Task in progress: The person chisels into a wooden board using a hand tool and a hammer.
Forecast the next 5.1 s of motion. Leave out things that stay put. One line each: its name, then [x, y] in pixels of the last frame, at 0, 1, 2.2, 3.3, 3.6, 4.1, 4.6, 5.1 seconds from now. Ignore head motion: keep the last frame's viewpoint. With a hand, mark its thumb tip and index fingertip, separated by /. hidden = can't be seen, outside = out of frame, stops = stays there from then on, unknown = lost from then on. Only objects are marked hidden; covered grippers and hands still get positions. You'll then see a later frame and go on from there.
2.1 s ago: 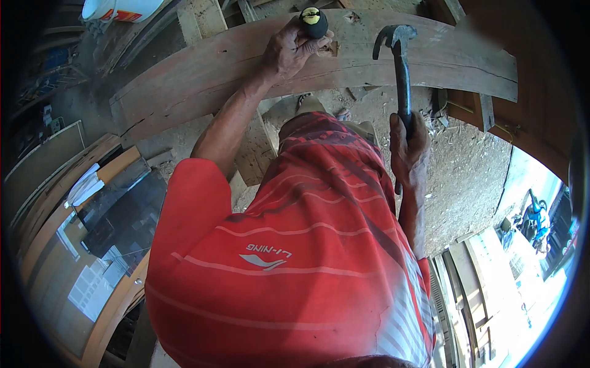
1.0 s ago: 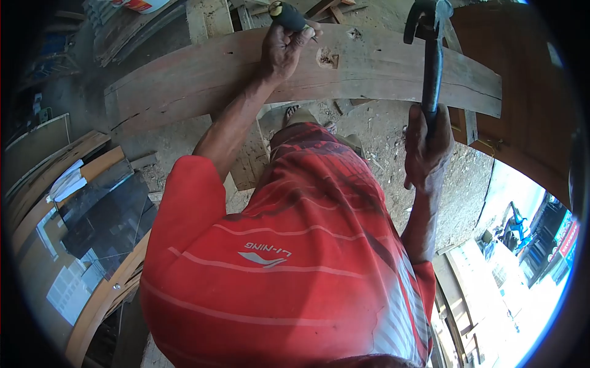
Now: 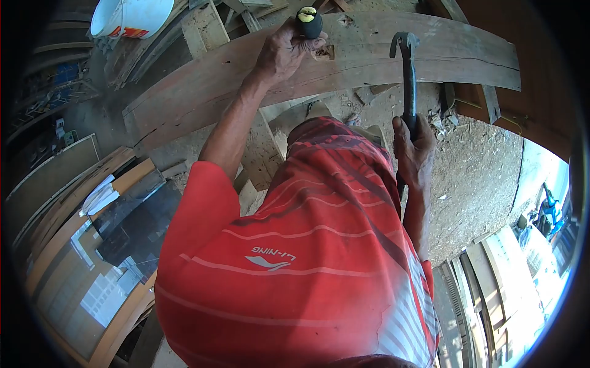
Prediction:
claw hammer with dark handle: [409, 92] [389, 90] [413, 75] [456, 106] [465, 115] [452, 111] [438, 104] [435, 103]
chisel with black and yellow handle: [310, 25] [313, 29] [263, 23] [427, 132] [434, 140] [425, 138] [417, 135] [415, 131]
long wooden board with notch: [315, 55] [315, 55] [315, 55] [315, 55] [329, 20] outside outside outside
left hand: [320, 43]/[316, 28] [320, 46]/[320, 31] [291, 30]/[288, 26] [298, 87]/[327, 57] [281, 47]/[306, 13] outside outside outside
right hand: [395, 120]/[400, 130] [382, 119]/[390, 128] [395, 112]/[401, 117] [413, 132]/[430, 127] [422, 139]/[435, 135] [411, 138]/[425, 134] [403, 139]/[415, 132] [401, 138]/[414, 133]

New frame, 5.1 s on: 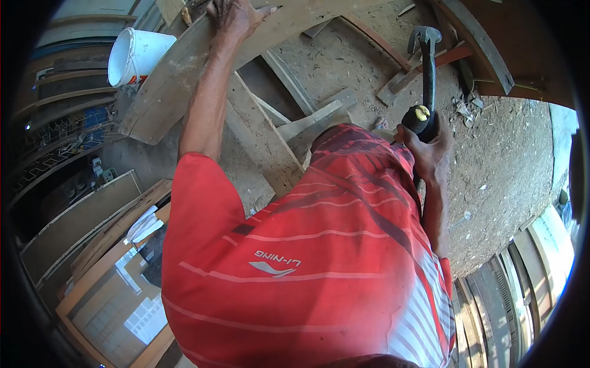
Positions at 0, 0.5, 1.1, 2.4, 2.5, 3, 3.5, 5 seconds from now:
claw hammer with dark handle: [429, 85] [426, 80] [435, 80] [381, 76] [390, 80] [390, 78] [390, 82] [309, 46]
chisel with black and yellow handle: [416, 120] [414, 116] [420, 122] [315, 82] [275, 64] [280, 49] [281, 50] [314, 62]
long wooden board with notch: [281, 15] [282, 16] [289, 29] [296, 65] stops
left hand: [275, 10]/outside [276, 12]/outside [277, 49]/[272, 21] [320, 90]/[319, 76] [273, 65]/[277, 58] [292, 56]/[280, 42] [296, 57]/[282, 40] [303, 68]/[297, 52]
right hand: [402, 130]/[416, 121] [400, 124]/[414, 115] [403, 129]/[419, 117] [366, 121]/[382, 113] [372, 121]/[389, 114] [379, 112]/[393, 113] [383, 113]/[395, 115] [351, 96]/[369, 81]

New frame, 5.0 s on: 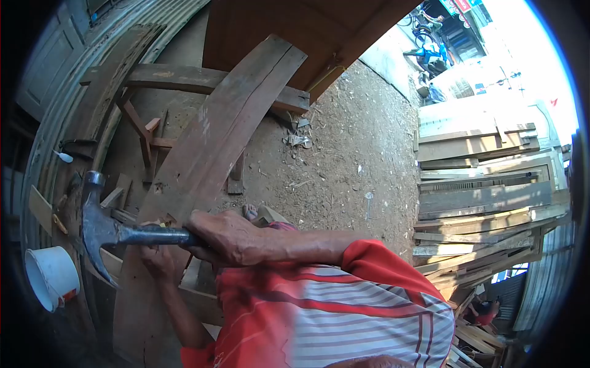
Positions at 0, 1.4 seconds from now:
claw hammer with dark handle: [152, 236] [135, 196]
chisel with black and yellow handle: [164, 224] [147, 221]
left hand: [161, 234]/[149, 224] [174, 254]/[155, 236]
right hand: [195, 246]/[196, 230] [142, 230]/[147, 210]

